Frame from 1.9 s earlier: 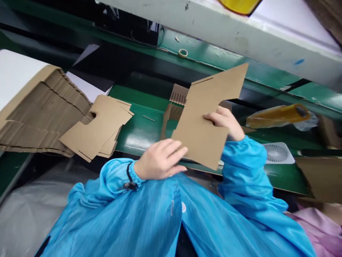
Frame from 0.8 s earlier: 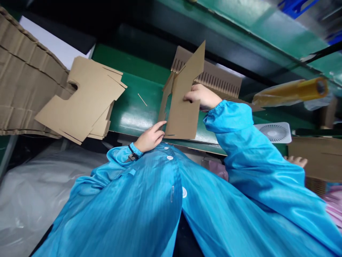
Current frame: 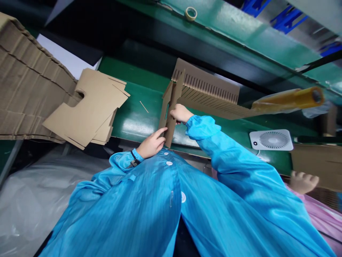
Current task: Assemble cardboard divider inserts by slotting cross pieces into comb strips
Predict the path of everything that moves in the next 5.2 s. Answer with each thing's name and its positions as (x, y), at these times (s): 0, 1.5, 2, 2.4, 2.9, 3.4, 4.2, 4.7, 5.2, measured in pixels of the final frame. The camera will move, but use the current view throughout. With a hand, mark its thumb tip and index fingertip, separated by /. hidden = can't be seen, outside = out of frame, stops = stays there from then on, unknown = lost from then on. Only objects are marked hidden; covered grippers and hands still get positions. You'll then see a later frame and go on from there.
notched cardboard cross piece: (90, 109) (93, 110) (149, 99) (229, 107) (213, 109) (197, 108) (183, 109) (179, 114) (187, 110)
left hand: (163, 142)/(165, 143) (67, 128)/(40, 129) (133, 148)/(134, 149) (181, 146)/(183, 132) (170, 145)/(170, 137) (167, 143)/(168, 142) (168, 143)/(168, 144) (133, 124)/(127, 112) (70, 130)/(68, 130)
right hand: (173, 115)/(169, 119) (177, 122)/(173, 116) (180, 98)/(164, 96) (209, 106)/(207, 107) (196, 109)/(195, 110) (186, 112)/(187, 112) (173, 121)/(172, 122) (171, 123)/(170, 125) (178, 128)/(171, 125)

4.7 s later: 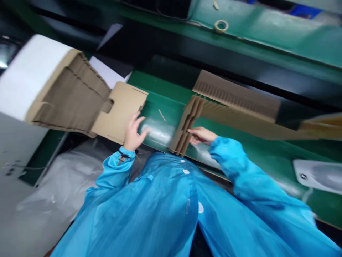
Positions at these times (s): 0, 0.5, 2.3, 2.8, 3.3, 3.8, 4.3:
notched cardboard cross piece: (191, 127) (198, 124) stops
notched cardboard cross piece: (121, 112) (119, 115) (289, 165) (287, 171) (259, 149) (222, 129) (205, 123)
stack of cardboard cross pieces: (122, 114) (122, 114) (122, 113) (135, 117) (148, 121) (156, 121) (156, 121)
left hand: (148, 130)/(144, 119) (99, 128)/(98, 127) (119, 96)/(114, 105) unknown
right hand: (185, 133)/(184, 135) (191, 140)/(186, 135) (285, 150)/(298, 173) (288, 158)/(298, 183) (253, 146)/(254, 145) (216, 128)/(217, 127) (201, 127)/(201, 126)

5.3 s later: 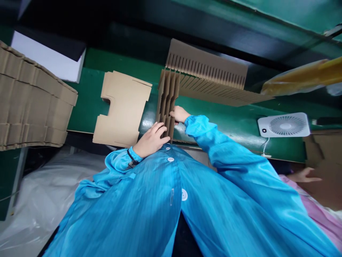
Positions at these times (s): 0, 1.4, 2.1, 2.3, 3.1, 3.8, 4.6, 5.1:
notched cardboard cross piece: (124, 109) (149, 115) (211, 101) (205, 101) (194, 102) (179, 107) (186, 104) (186, 104)
notched cardboard cross piece: hidden (122, 112) (122, 112) (122, 112) (122, 112) (122, 112) (118, 112) (164, 98)
left hand: (163, 140)/(169, 140) (164, 150)/(162, 137) (166, 142)/(167, 139) (166, 141)/(167, 138) (166, 139)/(168, 139) (168, 142)/(168, 139) (102, 119)/(91, 119) (149, 136)/(147, 130)
right hand: (171, 116)/(169, 117) (142, 105)/(144, 94) (199, 98)/(197, 91) (194, 99)/(193, 92) (185, 99)/(183, 90) (173, 116)/(168, 110) (183, 109)/(180, 102) (139, 110)/(144, 98)

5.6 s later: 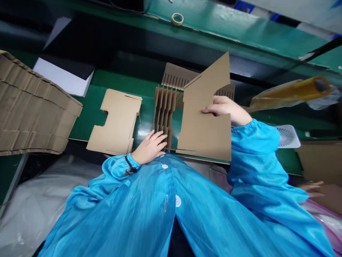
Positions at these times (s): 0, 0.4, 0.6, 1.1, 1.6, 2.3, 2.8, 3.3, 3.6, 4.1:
notched cardboard cross piece: (205, 114) (191, 115) (185, 113) (182, 113) (182, 113) (173, 118) (169, 119) (169, 109) stops
notched cardboard cross piece: (118, 122) (118, 122) (118, 122) (118, 122) (118, 122) (118, 122) (120, 122) (115, 120) (135, 123) (205, 119)
left hand: (164, 152)/(166, 144) (164, 150)/(167, 144) (164, 150)/(167, 144) (164, 149)/(174, 149) (163, 148)/(173, 148) (158, 149)/(166, 143) (109, 134)/(93, 126) (94, 132)/(85, 134) (122, 143)/(119, 147) (162, 145)/(164, 141)
right hand: (200, 111)/(200, 108) (188, 114)/(188, 111) (182, 117)/(183, 114) (179, 120)/(179, 117) (178, 120)/(178, 116) (169, 125)/(167, 123) (167, 128)/(166, 120) (170, 121)/(171, 115) (130, 118)/(138, 111) (200, 107)/(199, 103)

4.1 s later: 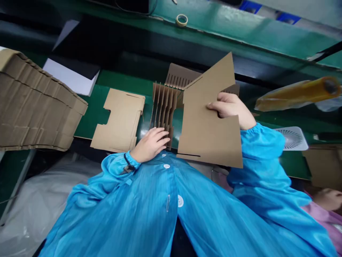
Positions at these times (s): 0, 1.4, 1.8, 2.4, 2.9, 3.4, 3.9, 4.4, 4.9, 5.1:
notched cardboard cross piece: (208, 118) hidden hidden (178, 114) (179, 111) (179, 111) (178, 112) (177, 113) (176, 116) (175, 117)
left hand: (164, 144)/(167, 140) (163, 147)/(167, 145) (163, 147)/(167, 145) (162, 145)/(165, 143) (162, 145)/(170, 144) (161, 145)/(170, 145) (162, 146)/(170, 145) (166, 149)/(172, 147) (171, 149)/(170, 148) (170, 148)/(168, 149)

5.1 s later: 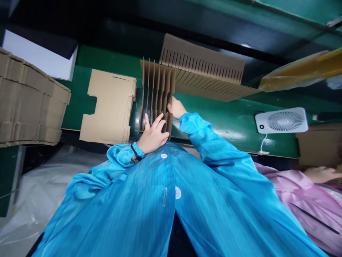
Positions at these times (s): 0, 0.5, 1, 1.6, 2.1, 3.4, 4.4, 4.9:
notched cardboard cross piece: (110, 106) (110, 106) (110, 106) (113, 110) (146, 93) (192, 96) (182, 94) (177, 98)
left hand: (167, 137)/(165, 138) (162, 136)/(162, 136) (148, 130)/(147, 117) (89, 129)/(83, 130) (146, 144)/(146, 145) (169, 136)/(171, 135) stops
right hand: (169, 104)/(166, 99) (199, 142)/(193, 135) (200, 142)/(195, 134) (192, 129)/(188, 123) (147, 92)/(141, 87) (188, 93)/(190, 91) (175, 102)/(175, 100) (175, 106)/(175, 104)

